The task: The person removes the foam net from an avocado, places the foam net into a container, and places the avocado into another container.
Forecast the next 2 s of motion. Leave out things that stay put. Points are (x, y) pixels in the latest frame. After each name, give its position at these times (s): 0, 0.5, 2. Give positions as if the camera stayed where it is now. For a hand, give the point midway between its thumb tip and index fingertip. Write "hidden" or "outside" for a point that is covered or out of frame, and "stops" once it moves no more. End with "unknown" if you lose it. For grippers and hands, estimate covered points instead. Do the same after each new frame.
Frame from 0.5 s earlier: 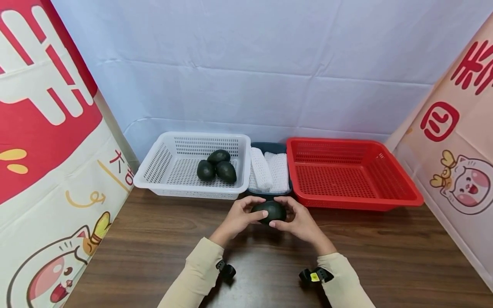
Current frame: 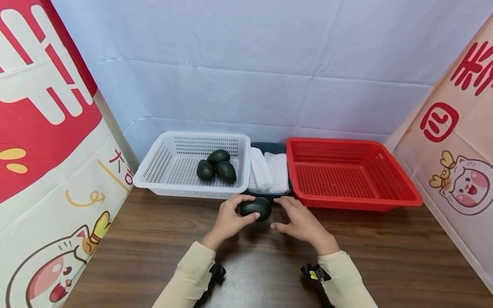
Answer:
dark green avocado: (257, 209) (251, 206) (217, 175)
left hand: (262, 207) (257, 204) (225, 173)
right hand: (279, 213) (277, 209) (268, 201)

